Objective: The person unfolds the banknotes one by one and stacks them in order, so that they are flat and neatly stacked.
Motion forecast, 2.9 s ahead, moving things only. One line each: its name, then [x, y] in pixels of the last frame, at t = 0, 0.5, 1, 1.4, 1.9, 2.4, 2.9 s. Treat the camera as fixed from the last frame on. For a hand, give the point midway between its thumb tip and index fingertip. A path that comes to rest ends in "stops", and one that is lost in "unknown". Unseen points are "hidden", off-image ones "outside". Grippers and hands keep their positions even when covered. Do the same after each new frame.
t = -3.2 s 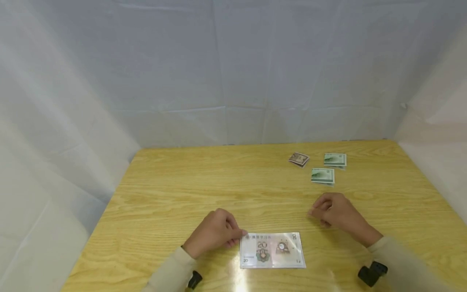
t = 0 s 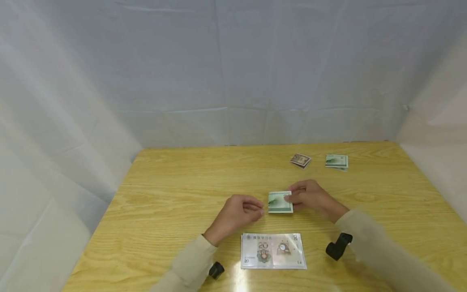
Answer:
green 2 banknote: [280, 202] [273, 204] [271, 201] [270, 201] [270, 205] [269, 208] [270, 213]
left hand: [257, 208] [263, 204] [267, 203] [266, 203] [259, 201] [249, 204] [240, 211]
right hand: [279, 192] [268, 195] [262, 196] [262, 197] [265, 196] [274, 197] [283, 204]

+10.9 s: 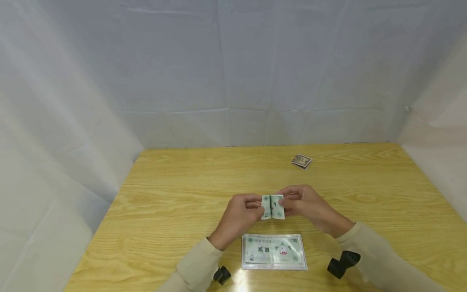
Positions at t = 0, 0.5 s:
left hand: [258, 202] [245, 203]
right hand: [270, 197] [282, 198]

